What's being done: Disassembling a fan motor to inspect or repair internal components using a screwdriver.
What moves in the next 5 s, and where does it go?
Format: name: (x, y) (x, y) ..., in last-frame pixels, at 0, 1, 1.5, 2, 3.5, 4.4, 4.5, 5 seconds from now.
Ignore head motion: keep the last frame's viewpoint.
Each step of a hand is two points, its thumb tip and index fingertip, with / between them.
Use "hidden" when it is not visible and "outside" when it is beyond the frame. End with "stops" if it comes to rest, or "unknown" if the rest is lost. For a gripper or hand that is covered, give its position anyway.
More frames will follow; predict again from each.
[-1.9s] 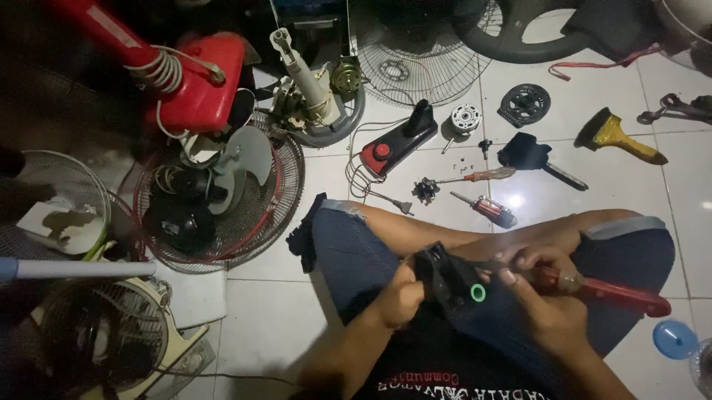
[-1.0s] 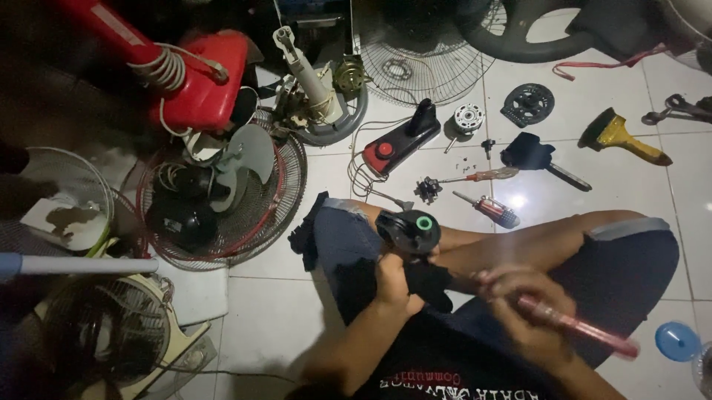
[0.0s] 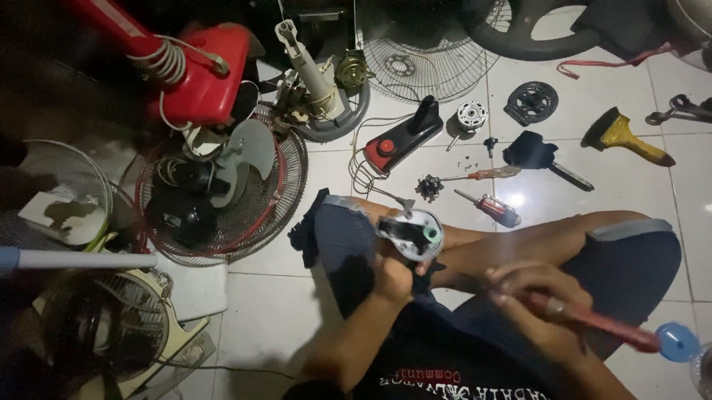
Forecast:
black plastic motor housing with green ring: (412, 234) (451, 274) (454, 276) (453, 276) (449, 265) (432, 240) stops
red-handled knife: (556, 309) (573, 301) (578, 299) (574, 302) (560, 350) (550, 330) (534, 312) (482, 304)
left hand: (403, 241)/(413, 225) (429, 285)/(445, 261) (434, 286)/(451, 263) (432, 285)/(446, 265) (436, 265)/(456, 259) (424, 244)/(441, 236) (420, 245)/(439, 233) (415, 255)/(425, 233)
right hand: (497, 298)/(506, 287) (503, 285)/(511, 273) (509, 284)/(514, 272) (505, 283)/(509, 277) (498, 337)/(498, 338) (501, 331)/(494, 326) (503, 315)/(489, 315) (433, 298)/(453, 299)

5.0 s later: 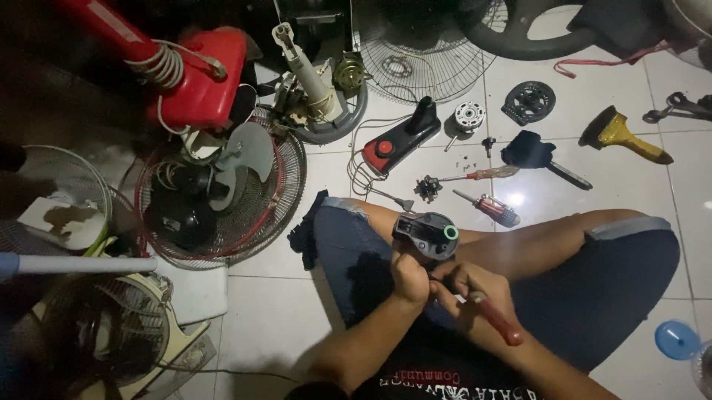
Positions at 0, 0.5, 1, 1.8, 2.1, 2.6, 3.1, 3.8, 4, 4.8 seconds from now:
black plastic motor housing with green ring: (426, 237) (414, 232) (426, 243) (425, 256) (434, 265) (436, 270) (432, 276) (428, 276) (430, 279) (437, 276)
red-handled knife: (481, 303) (538, 303) (578, 290) (520, 240) (584, 302) (552, 327) (540, 343) (546, 332) (545, 329) (554, 323)
small black rag: (436, 288) (443, 286) (475, 275) (472, 269) hidden hidden hidden hidden hidden hidden
left hand: (414, 255)/(423, 232) (404, 239)/(401, 210) (421, 245)/(419, 230) (407, 230)/(416, 229) (413, 255)/(415, 247) (425, 261)/(417, 253) (420, 268)/(410, 264) (435, 283)/(427, 253) (428, 283)/(433, 261) (420, 287)/(439, 259)
right hand: (431, 298)/(452, 299) (472, 299)/(496, 301) (497, 273)/(529, 280) (473, 230)/(473, 233) (523, 287)/(544, 275) (506, 313)/(493, 287) (492, 324)/(479, 296) (498, 314)/(482, 293) (492, 305)/(484, 292) (494, 304)/(492, 288)

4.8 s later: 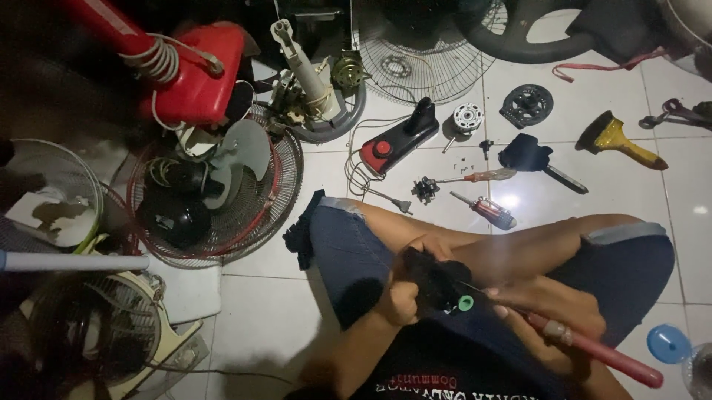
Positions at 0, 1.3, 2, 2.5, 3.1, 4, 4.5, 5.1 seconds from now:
black plastic motor housing with green ring: (439, 282) (442, 257) (450, 257) (454, 247) (439, 255) (427, 240) (428, 239) (442, 256)
red-handled knife: (556, 331) (583, 313) (558, 276) (563, 292) (536, 334) (538, 301) (539, 287) (522, 294)
left hand: (422, 292)/(442, 265) (419, 272)/(447, 247) (441, 265)/(459, 244) (441, 259)/(473, 242) (429, 281)/(437, 255) (433, 260)/(424, 223) (438, 276)/(421, 230) (451, 287)/(445, 224)
right hand: (496, 311)/(495, 295) (515, 300)/(506, 281) (506, 268)/(491, 263) (512, 279)/(503, 268) (485, 300)/(489, 290) (433, 274)/(434, 265) (476, 266)/(498, 272) (462, 258)/(483, 268)

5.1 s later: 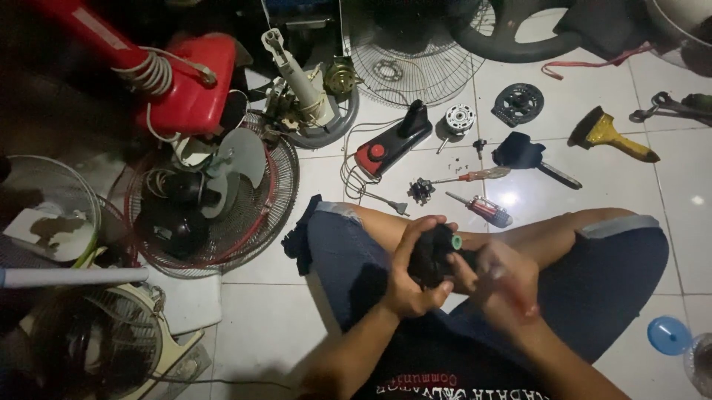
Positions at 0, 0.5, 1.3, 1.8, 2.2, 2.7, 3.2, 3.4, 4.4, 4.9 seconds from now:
black plastic motor housing with green ring: (433, 253) (428, 248) (429, 243) (433, 250) (428, 251) (436, 250) (419, 254) (421, 263) (436, 291) (437, 291)
red-handled knife: (514, 289) (546, 280) (558, 273) (492, 321) (567, 287) (535, 275) (586, 327) (517, 342) (530, 322) (500, 345)
small black rag: (465, 264) (484, 249) (469, 273) (456, 256) (467, 271) (469, 272) (458, 254) (462, 268) (437, 276) (437, 276)
left hand: (443, 284)/(435, 222) (444, 281)/(427, 212) (438, 282)/(420, 203) (442, 291)/(430, 208) (436, 292)/(427, 208) (451, 290)/(439, 214) (422, 277)/(419, 218) (429, 289)/(423, 230) (444, 308)/(441, 261) (443, 310)/(443, 261)
right hand: (454, 255)/(475, 265) (483, 246)/(510, 262) (494, 257)/(521, 274) (451, 294)/(475, 303) (494, 266)/(523, 288) (465, 270)/(495, 282) (522, 308)/(526, 301) (480, 321)/(478, 312) (483, 304)/(481, 284) (456, 312)/(463, 303)

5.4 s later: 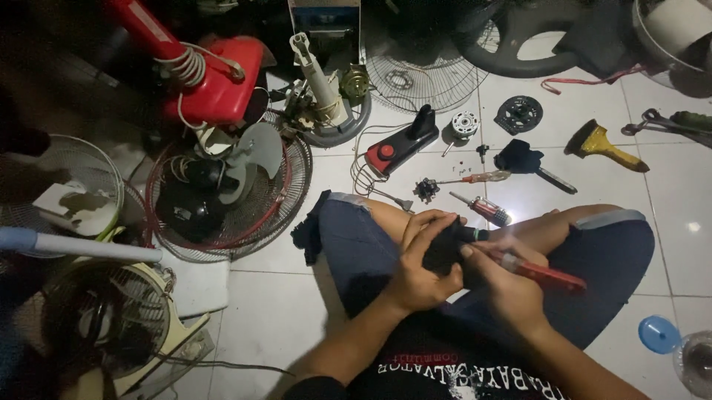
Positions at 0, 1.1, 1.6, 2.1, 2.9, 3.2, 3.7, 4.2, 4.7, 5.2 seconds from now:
black plastic motor housing with green ring: (449, 247) (420, 226) (419, 226) (391, 180) (404, 163) (433, 164) (451, 143) (472, 126) (514, 105) (552, 131)
red-handled knife: (517, 264) (542, 244) (537, 224) (513, 185) (516, 203) (505, 203) stops
left hand: (458, 266)/(453, 216) (427, 260)/(421, 192) (445, 268)/(408, 187) (418, 187)/(379, 161) (400, 156)/(388, 146) (437, 174)/(424, 157) (332, 170)/(321, 160) unknown
right hand: (470, 255)/(471, 247) (509, 233)/(494, 231) (520, 209)/(513, 212) (519, 190)/(515, 186) (504, 194)/(502, 188) (439, 177)/(441, 146) (446, 153)/(458, 142) (468, 139)/(481, 129) (507, 118)/(525, 107) (546, 144)/(561, 137)

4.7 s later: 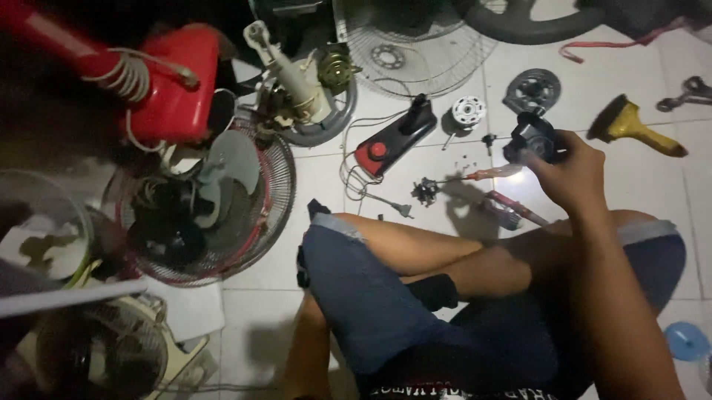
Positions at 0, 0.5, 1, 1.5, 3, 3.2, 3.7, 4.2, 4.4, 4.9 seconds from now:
black plastic motor housing with green ring: (534, 140) (582, 162) (577, 154) (554, 161) (557, 187) (548, 194) (565, 195) (541, 205) (534, 203) (487, 198)
small black rag: (434, 291) (434, 291) (434, 291) (434, 291) (434, 291) (434, 291) (369, 281) (296, 269) (319, 269) (319, 269)
right hand: (525, 158)/(549, 140) (575, 182)/(594, 169) (576, 173)/(589, 162) (552, 179)/(570, 168) (559, 206)/(571, 204) (548, 214)/(569, 217) (561, 214)/(582, 210) (549, 224)/(553, 214) (536, 225)/(539, 213) (494, 211)/(494, 183)

